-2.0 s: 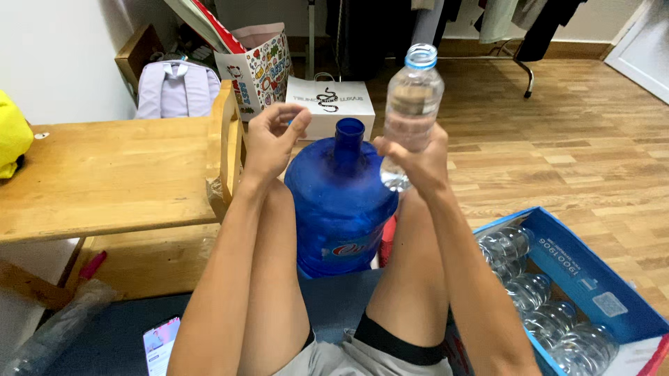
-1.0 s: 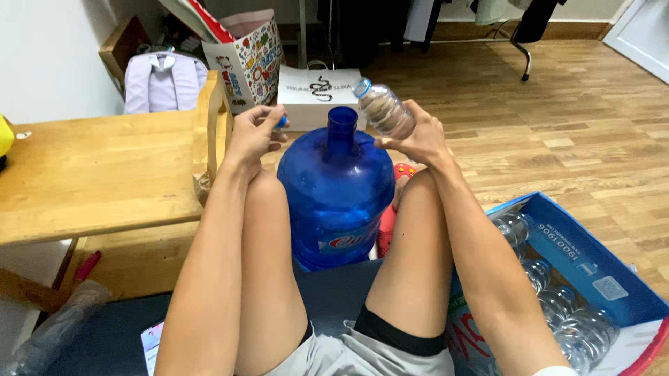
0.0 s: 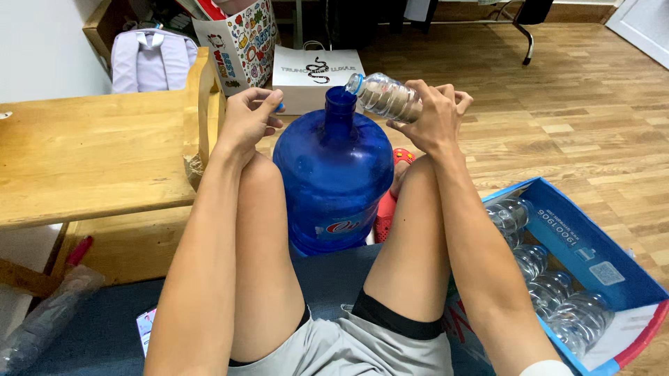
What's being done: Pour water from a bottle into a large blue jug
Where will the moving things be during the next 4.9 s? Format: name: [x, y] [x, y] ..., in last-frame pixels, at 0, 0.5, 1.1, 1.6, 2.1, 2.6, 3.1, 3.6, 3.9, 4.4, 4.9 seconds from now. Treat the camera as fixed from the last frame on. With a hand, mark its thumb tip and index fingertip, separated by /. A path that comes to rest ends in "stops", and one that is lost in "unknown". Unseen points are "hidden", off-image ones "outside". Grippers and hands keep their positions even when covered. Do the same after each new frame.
clear plastic water bottle: [395, 100] [398, 99] [399, 98] [400, 97] [403, 95] [406, 94] [410, 93] [411, 93] stops
right hand: [392, 126]/[405, 89] [396, 122]/[408, 87] [404, 117]/[409, 82] [398, 111]/[410, 77] [399, 106]/[413, 75] [410, 113]/[418, 73] [420, 114]/[421, 74] [426, 117]/[421, 71] [427, 113]/[420, 66] stops

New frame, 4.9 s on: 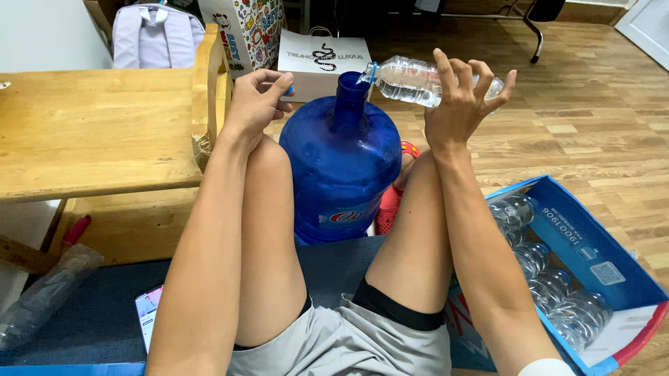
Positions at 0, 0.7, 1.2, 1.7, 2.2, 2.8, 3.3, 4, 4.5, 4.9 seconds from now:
clear plastic water bottle: [430, 84] [430, 83] [429, 83] [411, 71] [404, 90] [372, 162] [369, 173] [369, 195] [355, 270] [236, 214]
small blue bottle cap: [290, 91] [291, 91] [290, 91] [291, 91] [322, 93] [380, 95] [380, 109] [380, 128] [345, 197] [189, 99]
left hand: [291, 74]/[290, 84] [290, 74]/[291, 83] [290, 73]/[290, 83] [292, 75]/[292, 82] [314, 46]/[307, 43] [402, 100]/[396, 81] [391, 110]/[394, 104] [388, 122]/[383, 126] [339, 194]/[353, 193] [133, 88]/[160, 61]
right hand: [439, 101]/[437, 51] [438, 94]/[436, 49] [440, 95]/[437, 50] [405, 100]/[433, 68] [364, 110]/[391, 93] [340, 188]/[357, 167] [337, 207]/[348, 180] [344, 242]/[336, 204] [365, 232]/[310, 231] [275, 222]/[191, 243]

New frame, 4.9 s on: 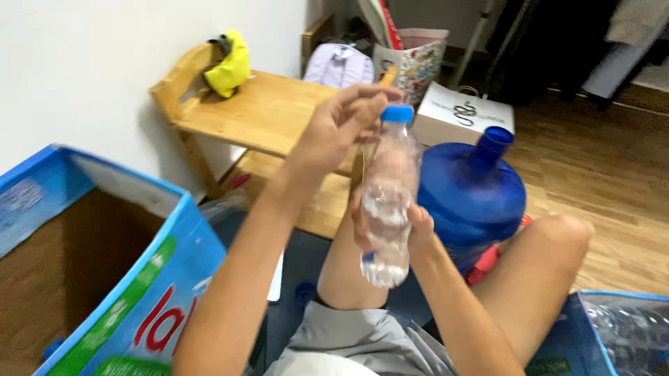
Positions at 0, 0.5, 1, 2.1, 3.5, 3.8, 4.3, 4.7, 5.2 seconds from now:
clear plastic water bottle: [390, 196] [278, 131] [74, 141] [138, 314] hidden hidden hidden hidden hidden
small blue bottle cap: [396, 113] [268, 19] outside hidden hidden hidden hidden hidden hidden
clear plastic water bottle: [643, 327] [643, 327] [643, 327] [643, 327] [643, 327] [643, 327] [643, 327] [643, 327] [619, 342]
blue LaVie cardboard box: [99, 272] [99, 272] [102, 292] [106, 311] [24, 356] [24, 356] hidden hidden hidden
left hand: [385, 98]/[396, 87] [97, 159]/[106, 149] outside outside [213, 210]/[213, 176] [375, 171]/[376, 145] [590, 319]/[606, 308] [592, 330]/[606, 319] [559, 304]/[574, 293]
right hand: [418, 211]/[349, 205] [259, 145]/[253, 128] [17, 142]/[66, 128] [84, 307]/[127, 306] [330, 190]/[327, 171] [447, 215]/[450, 192] outside [624, 334]/outside [616, 323]/[633, 353]

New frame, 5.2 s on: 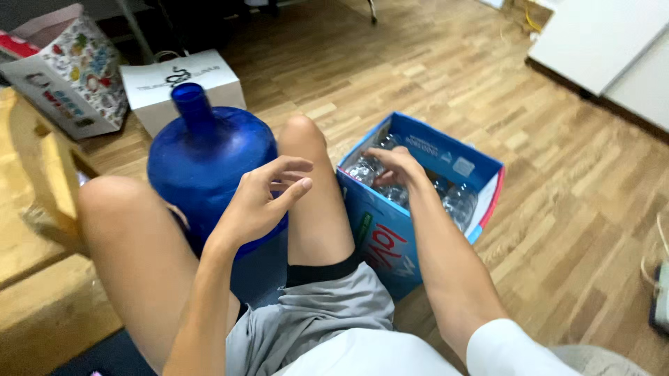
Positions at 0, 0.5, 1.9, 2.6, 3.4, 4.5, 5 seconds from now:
clear plastic water bottle: [371, 165] [393, 132] [230, 189] [224, 167] [217, 30] [223, 73] [237, 72]
small blue bottle cap: hidden [419, 89] [213, 133] [204, 115] outside [111, 115] [112, 115]
left hand: [310, 183]/[313, 167] [273, 177]/[277, 161] [218, 132]/[234, 123] [235, 114]/[205, 109] outside [89, 93]/[116, 108] [89, 94]/[118, 109]
right hand: [362, 156]/[382, 163] [391, 116]/[410, 121] [216, 203]/[207, 173] [201, 196]/[215, 156] [204, 57]/[223, 34] [223, 102]/[225, 62] [235, 96]/[226, 55]

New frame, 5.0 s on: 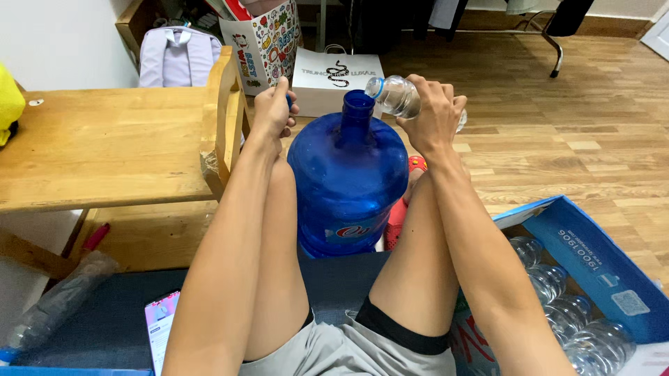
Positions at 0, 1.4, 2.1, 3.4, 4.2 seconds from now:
clear plastic water bottle: [414, 103] [422, 93] [427, 92] [432, 90] [435, 88]
small blue bottle cap: [289, 101] [288, 99] [288, 98] [275, 94] [275, 95]
right hand: [394, 120]/[407, 81] [414, 109]/[411, 70] [422, 109]/[412, 70] [421, 114]/[411, 70] [420, 108]/[412, 68]

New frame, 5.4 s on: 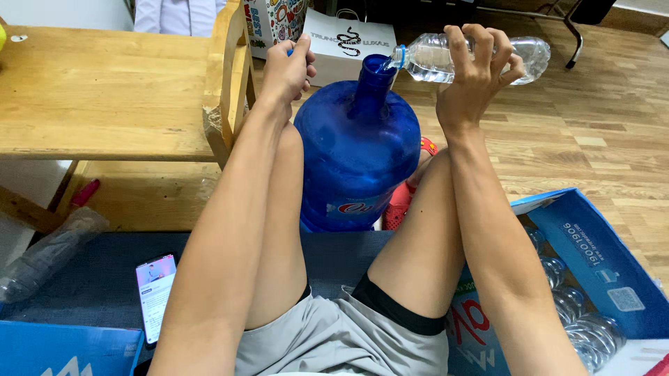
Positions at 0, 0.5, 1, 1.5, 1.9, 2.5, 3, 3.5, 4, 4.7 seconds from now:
clear plastic water bottle: [470, 59] [447, 69] [421, 78] [353, 195] [349, 211] [348, 218] [357, 218] [364, 302] [356, 289] [294, 227]
small blue bottle cap: [291, 52] [291, 53] [309, 83] [341, 136] [337, 160] [342, 161] [363, 158] [372, 214] [359, 208] [260, 152]
left hand: [306, 35]/[310, 60] [305, 35]/[311, 60] outside [334, 133]/[351, 113] [346, 152]/[351, 134] [343, 156]/[352, 135] [361, 157]/[370, 141] [359, 209]/[396, 218] [349, 201]/[377, 187] [281, 151]/[290, 141]
right hand: [451, 78]/[447, 32] [421, 70]/[440, 38] [386, 96]/[407, 57] [311, 210]/[332, 177] [317, 217]/[335, 191] [315, 234]/[326, 198] [311, 229]/[330, 190] [415, 292]/[355, 315] [385, 280]/[332, 272] [311, 244]/[263, 221]

